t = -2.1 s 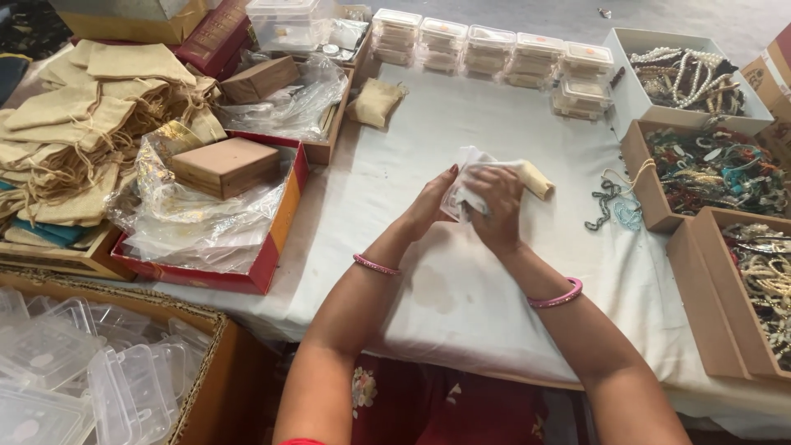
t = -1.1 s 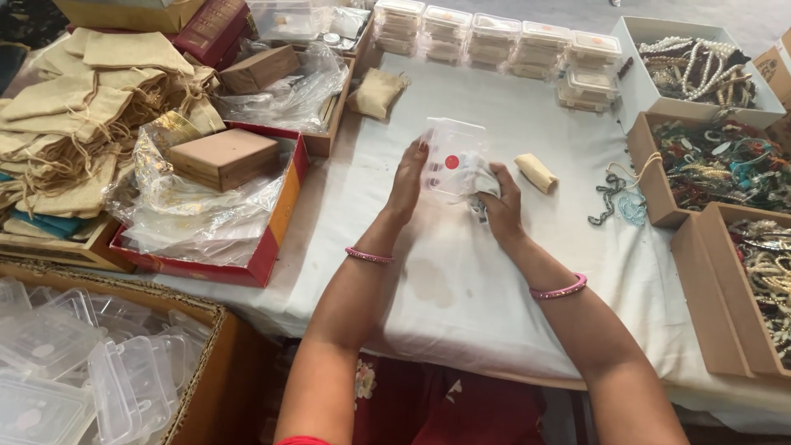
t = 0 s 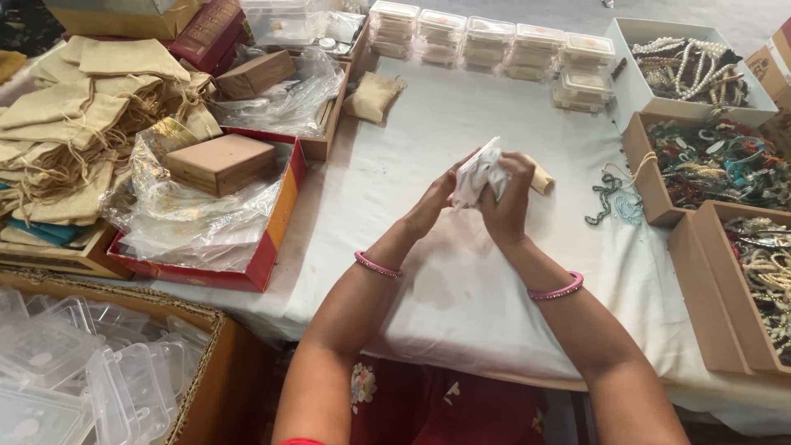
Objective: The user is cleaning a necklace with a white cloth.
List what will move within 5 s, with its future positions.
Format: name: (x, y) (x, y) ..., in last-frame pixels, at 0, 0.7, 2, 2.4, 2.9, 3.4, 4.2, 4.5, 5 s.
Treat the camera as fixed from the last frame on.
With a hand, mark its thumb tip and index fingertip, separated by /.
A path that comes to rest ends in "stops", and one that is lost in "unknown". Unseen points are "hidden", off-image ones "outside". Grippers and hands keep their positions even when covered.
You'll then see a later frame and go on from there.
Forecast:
clear plastic hinged box: (472, 176) (461, 176) (452, 189) (450, 189) (456, 186) (454, 177) (452, 163) (451, 170) (449, 179)
white cloth: (484, 176) (478, 176) (470, 159) (454, 161) (466, 167) (460, 158) (453, 163) (463, 155) (453, 158)
left hand: (446, 168)/(480, 149) (438, 159)/(474, 155) (421, 141)/(450, 151) (425, 141)/(460, 147) (419, 142)/(453, 147) (427, 139)/(461, 147) (419, 133)/(447, 137) (418, 134)/(450, 141) (413, 136)/(455, 146)
right hand: (487, 181)/(497, 163) (462, 192)/(466, 165) (463, 178)/(464, 151) (451, 189)/(439, 157) (462, 185)/(456, 186) (443, 199)/(434, 166) (448, 194)/(446, 157) (441, 190)/(448, 146) (444, 200)/(426, 177)

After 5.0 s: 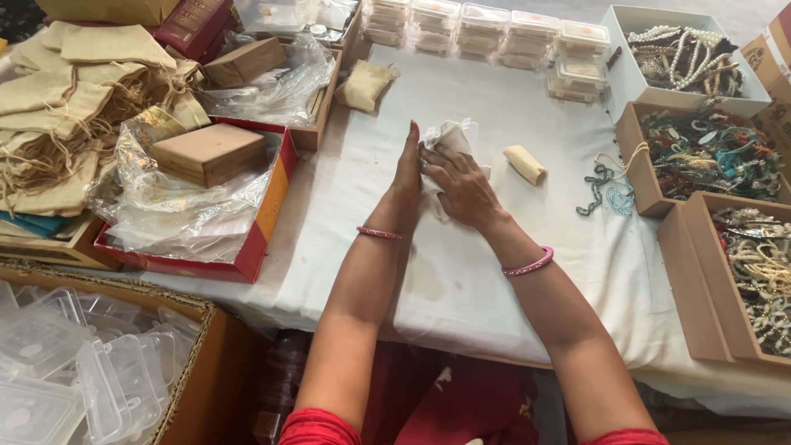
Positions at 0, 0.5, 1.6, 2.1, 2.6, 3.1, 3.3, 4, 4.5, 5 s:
clear plastic hinged box: (445, 167) (447, 166) (442, 136) (432, 130) (434, 129) (441, 125) (439, 123) (443, 129) (436, 122) (447, 127)
white cloth: (449, 146) (461, 145) (459, 158) (447, 155) (445, 157) (455, 149) (448, 152) (450, 169) (448, 154) (461, 150)
left hand: (408, 123)/(451, 134) (430, 127)/(456, 133) (414, 127)/(443, 123) (414, 126)/(433, 122) (427, 126)/(447, 127) (432, 136)/(454, 121) (422, 136)/(449, 121) (434, 139)/(456, 130) (429, 136)/(452, 122) (443, 143)/(461, 129)
right hand: (439, 189)/(421, 165) (454, 177)/(450, 163) (461, 172)/(455, 154) (445, 179)/(441, 145) (442, 186)/(444, 154) (446, 174)/(455, 139) (455, 175)/(438, 154) (451, 185)/(447, 164) (446, 177)/(452, 153) (446, 165)/(465, 144)

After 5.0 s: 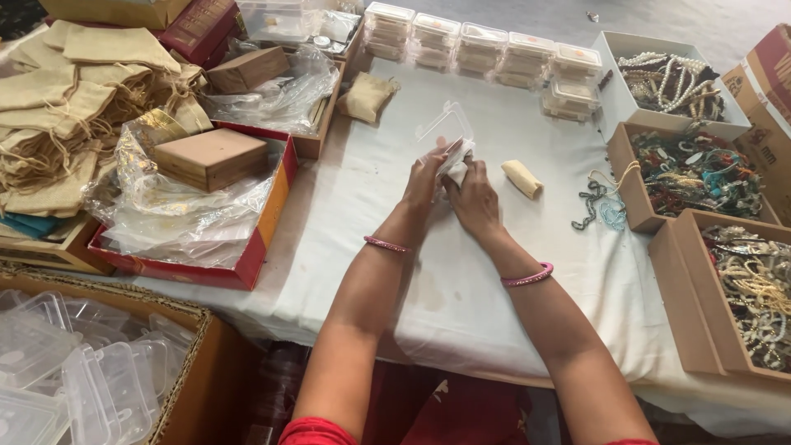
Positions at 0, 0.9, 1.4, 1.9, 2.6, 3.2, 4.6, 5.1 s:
clear plastic hinged box: (445, 140) (440, 140) (433, 140) (427, 140) (433, 137) (434, 138) (430, 148) (439, 146)
left hand: (441, 155)/(458, 143) (428, 148)/(448, 147) (424, 147)/(446, 140) (422, 145)/(445, 139) (424, 135)/(447, 136) (426, 135)/(447, 137) (420, 141)/(444, 145) (433, 147)/(455, 150)
right hand: (444, 176)/(462, 157) (441, 198)/(426, 190) (445, 188)/(440, 158) (440, 187)/(440, 166) (446, 196)/(447, 157) (445, 200)/(445, 160) (438, 202)/(429, 176) (447, 192)/(458, 163)

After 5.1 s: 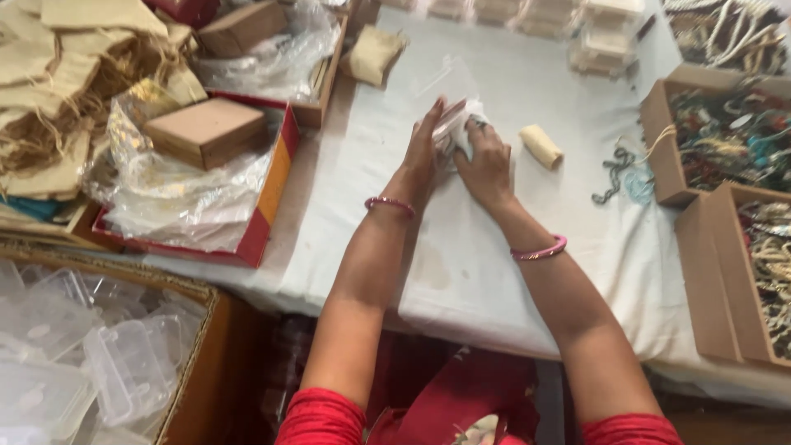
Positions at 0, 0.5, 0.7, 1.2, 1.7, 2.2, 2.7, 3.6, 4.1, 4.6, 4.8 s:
clear plastic hinged box: (447, 101) (447, 97) (450, 98) (457, 100) (457, 98) (461, 102) (471, 114) (477, 128) (477, 126) (474, 137) (477, 126)
white cloth: (463, 127) (461, 128) (470, 122) (476, 126) (466, 133) (477, 141) (491, 113) (478, 122) (474, 140) (484, 129) (480, 126)
left hand: (440, 103)/(466, 105) (436, 103)/(450, 105) (437, 102)/(456, 105) (454, 119)/(465, 109) (448, 113)/(459, 105) (455, 120)/(465, 111) (460, 121)/(469, 101) (447, 101)/(483, 103) (444, 101)/(485, 106) (441, 101)/(477, 106) (452, 106)/(475, 108)
right hand: (456, 153)/(470, 120) (445, 165)/(445, 134) (458, 144)/(469, 116) (451, 149)/(466, 124) (460, 164)/(451, 149) (461, 164)/(456, 144) (479, 131)/(496, 101) (462, 140)/(467, 108) (459, 157)/(455, 129) (483, 142)/(485, 118) (466, 152)/(464, 119)

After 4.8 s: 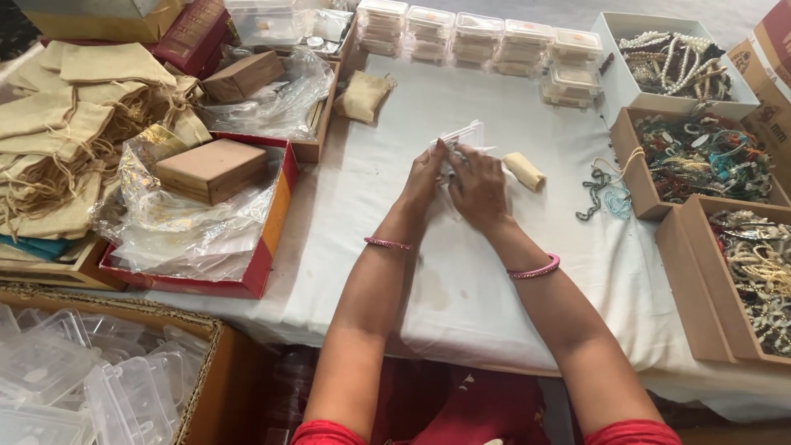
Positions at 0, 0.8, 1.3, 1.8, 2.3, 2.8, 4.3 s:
right hand: (449, 182)/(445, 153) (449, 186)/(438, 174) (463, 170)/(457, 163) (467, 163)/(467, 134) (456, 170)/(447, 143) (466, 164)/(458, 137) (449, 177)/(436, 148)

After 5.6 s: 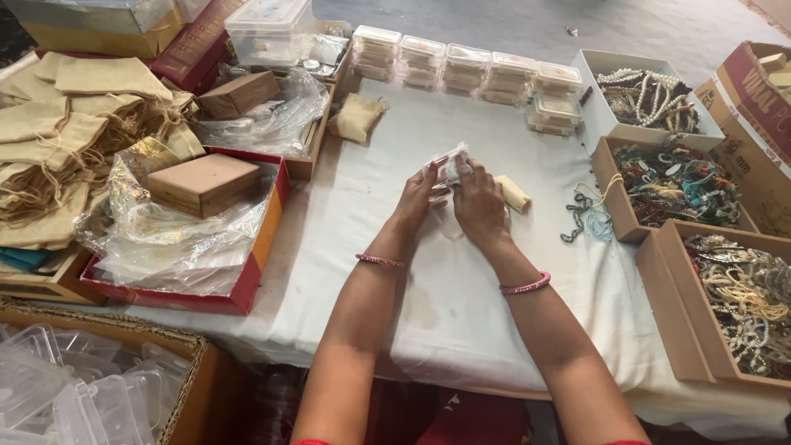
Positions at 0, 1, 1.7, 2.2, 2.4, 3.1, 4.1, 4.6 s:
clear plastic hinged box: (447, 188) (438, 166) (426, 157) (436, 160) (448, 166) (436, 159) (411, 147) (406, 150)
white cloth: (459, 166) (458, 182) (453, 174) (455, 183) (463, 191) (448, 191) (359, 232) (377, 226)
left hand: (432, 163)/(446, 163) (411, 156)/(432, 149) (409, 155)/(416, 143) (427, 160)/(446, 168) (440, 168)/(454, 168) (424, 162)/(436, 157) (421, 160)/(412, 147) (407, 154)/(409, 142)
right hand: (454, 188)/(455, 157) (449, 192)/(462, 163) (455, 185)/(467, 165) (449, 188)/(448, 172) (451, 195)/(459, 188) (437, 206)/(424, 200) (389, 251)/(360, 236) (403, 231)/(381, 224)

